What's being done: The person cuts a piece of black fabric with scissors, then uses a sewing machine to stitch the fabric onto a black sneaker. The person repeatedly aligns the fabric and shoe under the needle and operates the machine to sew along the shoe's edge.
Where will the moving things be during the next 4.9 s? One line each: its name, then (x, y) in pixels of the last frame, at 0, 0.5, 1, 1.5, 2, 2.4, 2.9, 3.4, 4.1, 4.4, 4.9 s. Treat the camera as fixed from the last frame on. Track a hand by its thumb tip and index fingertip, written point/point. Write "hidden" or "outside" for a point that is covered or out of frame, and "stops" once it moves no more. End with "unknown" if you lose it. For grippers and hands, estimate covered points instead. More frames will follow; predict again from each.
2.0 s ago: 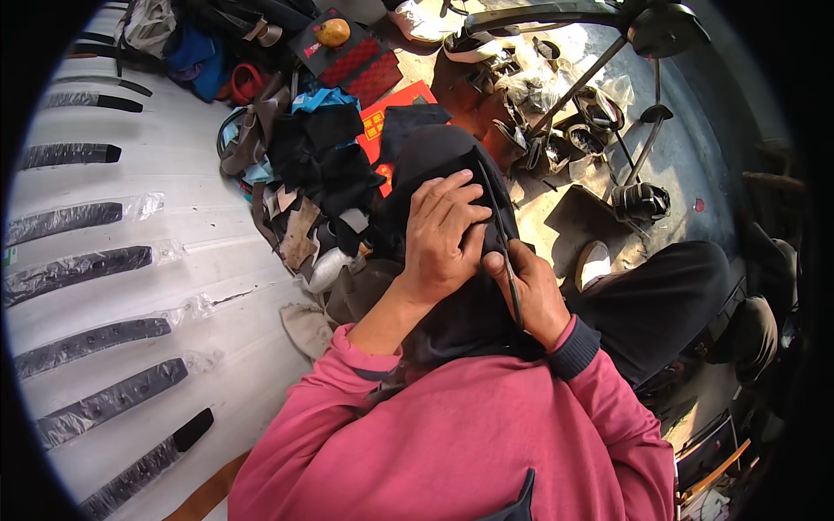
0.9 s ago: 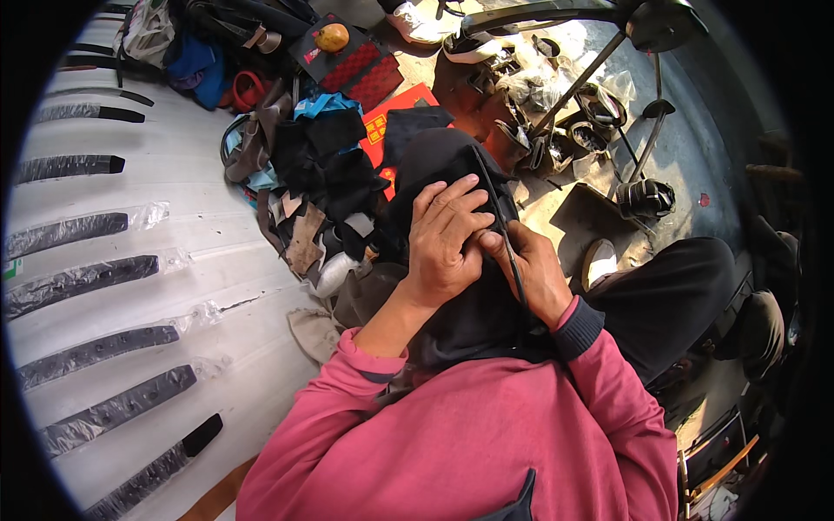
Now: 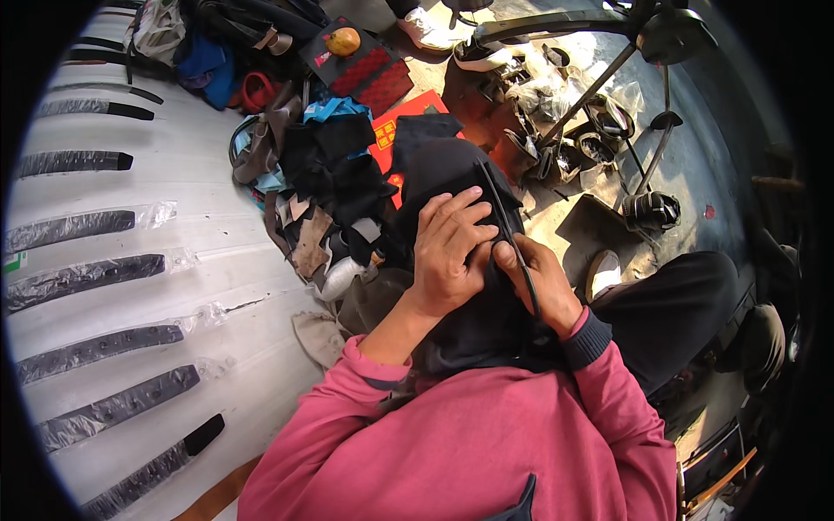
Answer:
large metal scissors: (511, 238) (511, 237) (512, 238) (508, 236) (528, 215) (580, 238) (562, 242) (571, 204) (555, 184) (549, 192) (557, 197)
black fabric patch: (467, 182) (467, 181) (468, 180) (467, 180) (466, 181) (475, 186) (465, 216) (480, 211) (473, 215) (460, 211) (459, 205)
left hand: (483, 237)/(490, 231) (485, 238)/(490, 229) (486, 236)/(491, 232) (485, 236)/(491, 231) (482, 235)/(488, 230) (478, 235)/(497, 220) (448, 208)/(471, 197) (463, 214)/(453, 180) (438, 199)/(423, 173) (408, 181)/(398, 163) (494, 257)/(501, 237)
right hand: (497, 246)/(516, 274) (496, 243)/(513, 272) (498, 248)/(512, 272) (493, 245)/(512, 269) (517, 221)/(520, 254) (548, 243)/(554, 243) (526, 262)/(534, 240) (545, 196)/(522, 201) (511, 207)/(523, 201) (505, 227)/(518, 210) (512, 228)/(523, 214)

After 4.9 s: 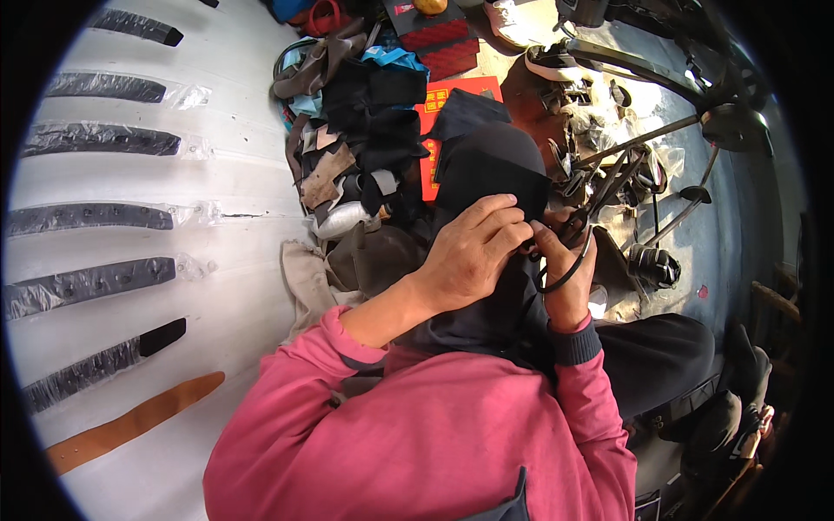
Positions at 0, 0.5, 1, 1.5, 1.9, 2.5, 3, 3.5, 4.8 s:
large metal scissors: (586, 215) (586, 228) (580, 205) (592, 192) (602, 179) (599, 150) (603, 146) (598, 149) (519, 296)
black fabric patch: (495, 186) (495, 178) (495, 179) (520, 173) (519, 161) (514, 168) (520, 170) (517, 168) (512, 167)
left hand: (510, 246)/(527, 230) (491, 225)/(509, 220) (505, 240)/(519, 232) (522, 194)/(546, 171) (504, 150)/(486, 137) (484, 175)/(473, 169) (494, 153)/(484, 146) (477, 139)/(467, 170) (483, 187)/(472, 200)
right hand: (535, 226)/(550, 217) (548, 232)/(548, 220) (534, 205)/(547, 203) (540, 198)/(557, 185) (543, 194)/(558, 170) (557, 168)/(563, 151) (566, 163)/(569, 150) (548, 163)/(568, 152) (530, 302)/(502, 328)

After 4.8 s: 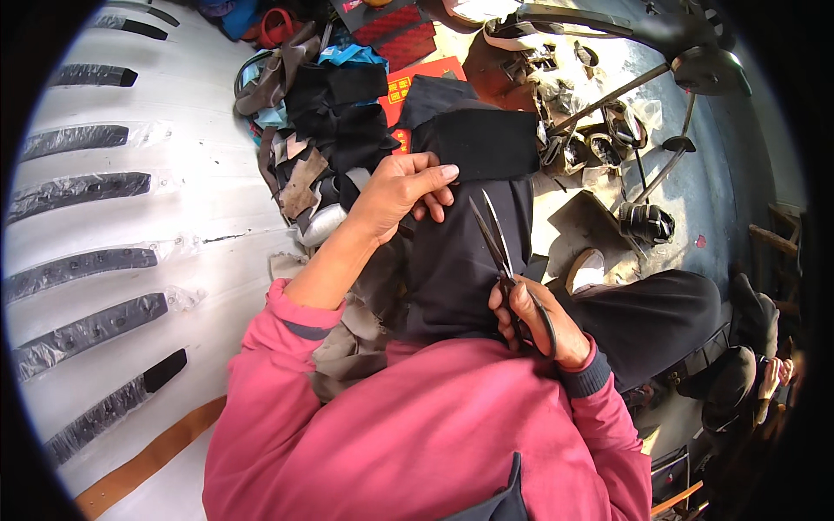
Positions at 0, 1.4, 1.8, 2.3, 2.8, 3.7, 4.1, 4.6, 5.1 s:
large metal scissors: (507, 275) (482, 230) (484, 235) (481, 220) (480, 217) (479, 209) (477, 199) (475, 197) (471, 193)
left hand: (453, 169)/(444, 185) (452, 177)/(450, 194) (451, 176)/(449, 194) (445, 166)/(443, 186) (440, 159)/(438, 178) (432, 152)/(429, 168) (433, 155)/(428, 174) stops
right hand: (518, 280)/(495, 309) (472, 237)/(486, 276) (469, 243)/(488, 279) (471, 230)/(491, 270) (465, 230)/(494, 266) (463, 222)/(496, 256) (467, 210)/(500, 248) (462, 208)/(498, 246) (457, 201)/(505, 244)

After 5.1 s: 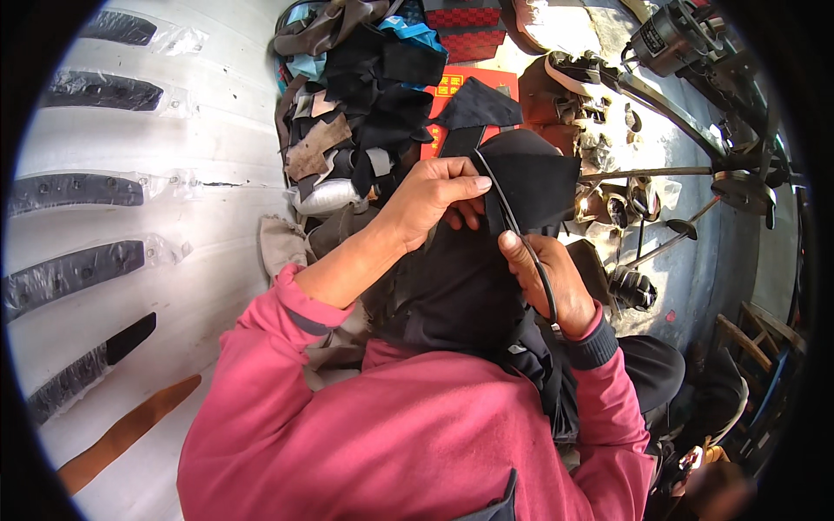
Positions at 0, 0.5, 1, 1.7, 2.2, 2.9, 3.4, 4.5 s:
large metal scissors: (513, 227) (517, 232) (515, 230) (506, 216) (509, 225) (635, 324) (604, 279) hidden
black fabric patch: (532, 189) (533, 190) (532, 191) (530, 188) (533, 187) (533, 187) (527, 184) (500, 140)
narrow black fabric strip: hidden hidden hidden hidden (446, 205) (593, 236) (682, 265) (682, 265)
left hand: (486, 179)/(478, 194) (484, 178)/(477, 192) (487, 184)/(479, 198) (484, 185)/(475, 200) (416, 176)/(422, 176) (558, 306)/(554, 307) (530, 173)/(525, 126) (470, 118)/(481, 108)
right hand: (503, 233)/(524, 282) (513, 241)/(515, 282) (513, 234)/(516, 281) (496, 224)/(519, 272) (504, 228)/(508, 274) (594, 320)/(608, 314) (593, 272)/(585, 289) (548, 219)/(553, 208)

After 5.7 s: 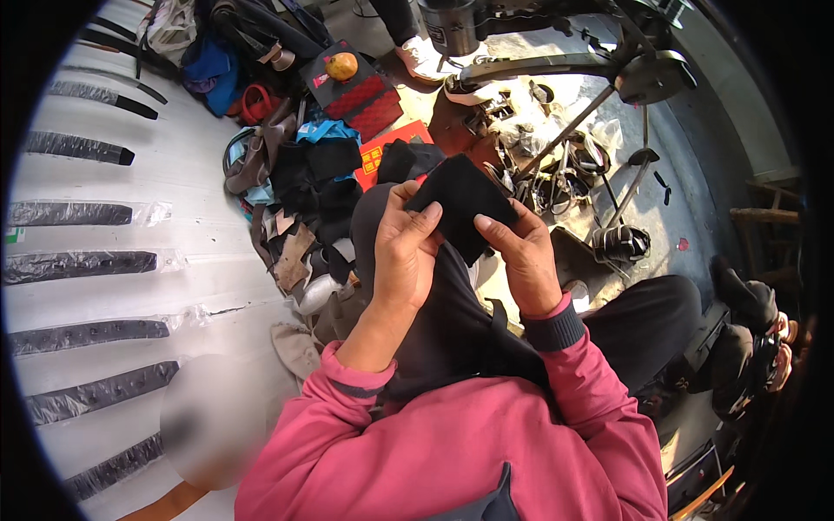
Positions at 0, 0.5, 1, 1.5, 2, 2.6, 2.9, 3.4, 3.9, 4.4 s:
black fabric patch: (460, 206) (528, 319) (552, 294) (525, 289) (521, 290) (612, 253) (634, 249) (654, 236) (531, 307) (476, 316)
black sneaker with gray stripes: (622, 244) (622, 244) (622, 244) (622, 244) (622, 244) (622, 244) (622, 244) (622, 244) (505, 185) (453, 188)
left hand: (435, 205)/(427, 175) (537, 300)/(529, 297) (539, 263)/(544, 274) (490, 281)/(497, 283) (510, 275)/(512, 271) (517, 259)/(522, 272) (541, 280)/(542, 283) (544, 260)/(549, 273) (443, 239)/(487, 226) (410, 255)/(449, 234)
right hand: (479, 216)/(481, 204) (557, 296)/(543, 290) (566, 280)/(554, 277) (533, 291)/(536, 295) (538, 258)/(524, 262) (617, 241)/(611, 242) (631, 236)/(632, 238) (650, 225)/(649, 228) (527, 295)/(521, 281) (496, 322)/(469, 297)

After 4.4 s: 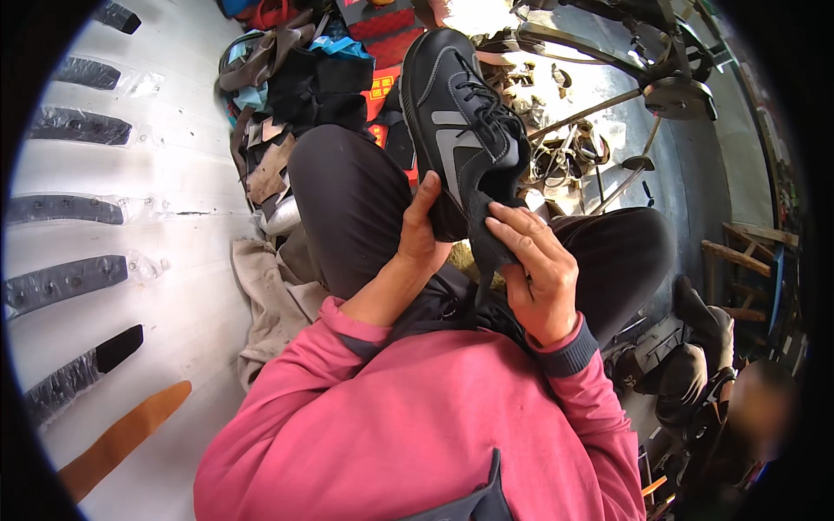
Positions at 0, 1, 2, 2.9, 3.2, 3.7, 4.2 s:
black fabric patch: (489, 247) (511, 260) (511, 283) (522, 270) (532, 238) (533, 167) (510, 64)
black sneaker with gray stripes: (463, 130) (451, 144) (431, 143) (448, 147) (469, 157) (477, 122) (465, 45)
left hand: (428, 172)/(467, 164) (442, 200)/(458, 182) (427, 226)/(431, 191) (448, 214)/(442, 179) (473, 191)/(452, 164) (487, 135)/(457, 122) (462, 33)/(437, 40)
right hand: (509, 257)/(495, 221) (523, 274)/(521, 233) (501, 288)/(513, 249) (505, 261)/(513, 232) (514, 223)/(508, 223) (551, 145)/(529, 143) (524, 46)/(506, 44)

